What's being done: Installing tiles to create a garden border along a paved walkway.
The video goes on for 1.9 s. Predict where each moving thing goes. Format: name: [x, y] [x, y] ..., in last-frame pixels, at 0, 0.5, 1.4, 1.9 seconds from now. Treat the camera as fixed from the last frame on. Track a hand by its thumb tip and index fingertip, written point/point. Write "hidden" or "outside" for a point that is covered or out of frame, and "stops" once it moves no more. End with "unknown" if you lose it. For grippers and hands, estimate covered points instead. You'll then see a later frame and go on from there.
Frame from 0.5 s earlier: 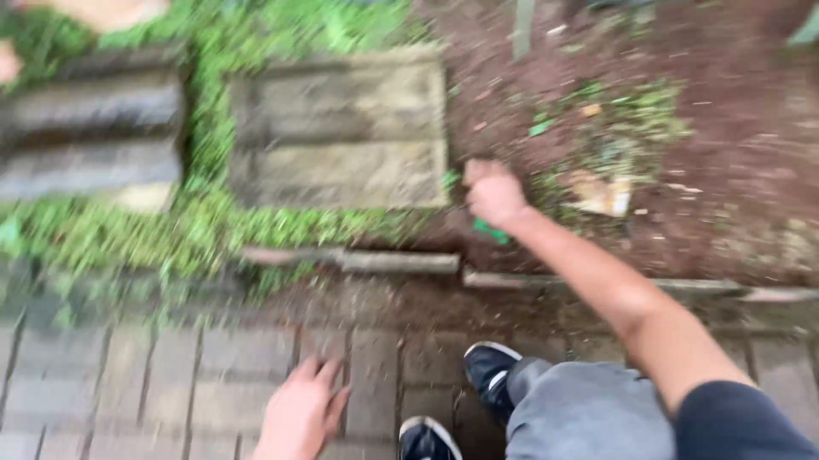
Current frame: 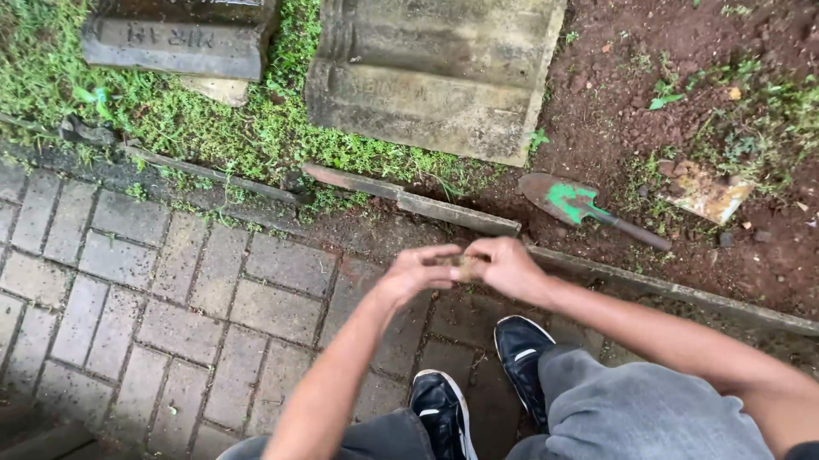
left hand: [454, 277]/[455, 249] [447, 234]/[448, 234] [444, 228]/[453, 228] [437, 220]/[448, 225]
right hand: [464, 267]/[465, 258] [522, 229]/[519, 231] [594, 210]/[611, 183] [615, 227]/[622, 213]

